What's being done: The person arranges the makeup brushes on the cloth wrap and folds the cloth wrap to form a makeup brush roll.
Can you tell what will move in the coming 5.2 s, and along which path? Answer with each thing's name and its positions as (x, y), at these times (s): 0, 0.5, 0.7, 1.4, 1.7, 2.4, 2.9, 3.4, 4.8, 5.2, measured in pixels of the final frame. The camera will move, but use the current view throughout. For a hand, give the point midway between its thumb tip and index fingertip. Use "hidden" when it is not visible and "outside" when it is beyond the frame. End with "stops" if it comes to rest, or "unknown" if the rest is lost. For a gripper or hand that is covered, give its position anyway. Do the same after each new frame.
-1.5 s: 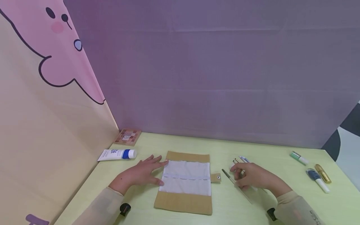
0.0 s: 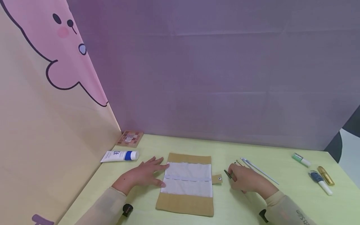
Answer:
thin brush with black spoolie tip: (237, 186) (239, 186) (239, 185) (232, 171) (223, 164) (200, 153) (179, 158) (173, 159) (171, 167) (172, 169)
right hand: (225, 178) (226, 178) (226, 178) (220, 160) (214, 154) (194, 143) (176, 147) (170, 149) (166, 155) (166, 156)

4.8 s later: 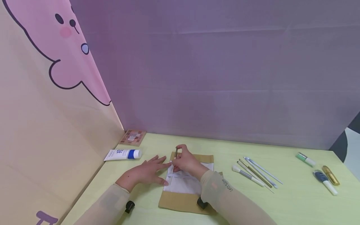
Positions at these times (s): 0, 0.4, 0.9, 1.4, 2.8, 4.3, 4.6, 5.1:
thin brush with black spoolie tip: (174, 166) (174, 167) (173, 171) (171, 175) (171, 178) stops
right hand: (169, 154) (169, 155) (168, 161) (167, 165) (188, 151) (235, 169) (236, 171) (237, 173)

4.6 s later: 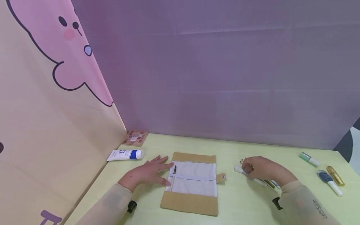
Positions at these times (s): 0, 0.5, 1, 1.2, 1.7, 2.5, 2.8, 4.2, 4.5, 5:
thick white fluffy makeup brush: (250, 176) (250, 176) (251, 176) (250, 176) (246, 168) (215, 152) (203, 151) (182, 166) (181, 166) (181, 170)
right hand: (238, 172) (239, 174) (239, 174) (238, 173) (234, 166) (207, 150) (196, 148) (175, 158) (175, 157) (175, 160)

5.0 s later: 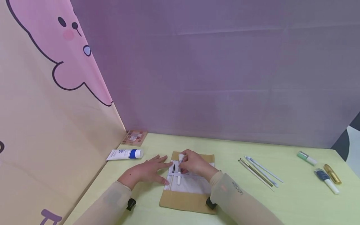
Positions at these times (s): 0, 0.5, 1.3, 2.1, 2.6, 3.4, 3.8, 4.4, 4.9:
thick white fluffy makeup brush: (180, 169) (180, 174) (180, 179) stops
right hand: (174, 159) (175, 164) (175, 171) (179, 162) (202, 151) (233, 154) (236, 160) (240, 166) (240, 167)

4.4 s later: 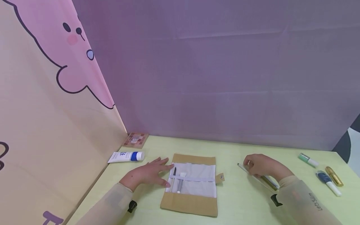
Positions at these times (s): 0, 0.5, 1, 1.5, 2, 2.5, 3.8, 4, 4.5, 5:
thin white makeup brush: (256, 178) (256, 179) (255, 179) (255, 179) (250, 172) (237, 161) (193, 156) (193, 159) (189, 167) (188, 171)
right hand: (241, 168) (241, 169) (239, 170) (238, 170) (236, 164) (225, 148) (190, 146) (189, 148) (185, 155) (183, 155)

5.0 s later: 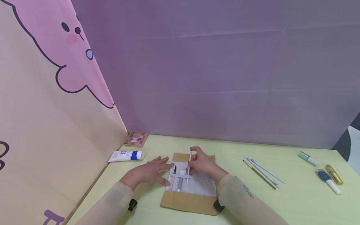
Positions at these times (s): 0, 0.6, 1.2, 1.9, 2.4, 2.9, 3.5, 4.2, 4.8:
thin white makeup brush: (188, 170) (189, 173) (188, 176) stops
right hand: (183, 154) (185, 159) (183, 166) (185, 162) (214, 148) (236, 149) (242, 161) (244, 165) (243, 167)

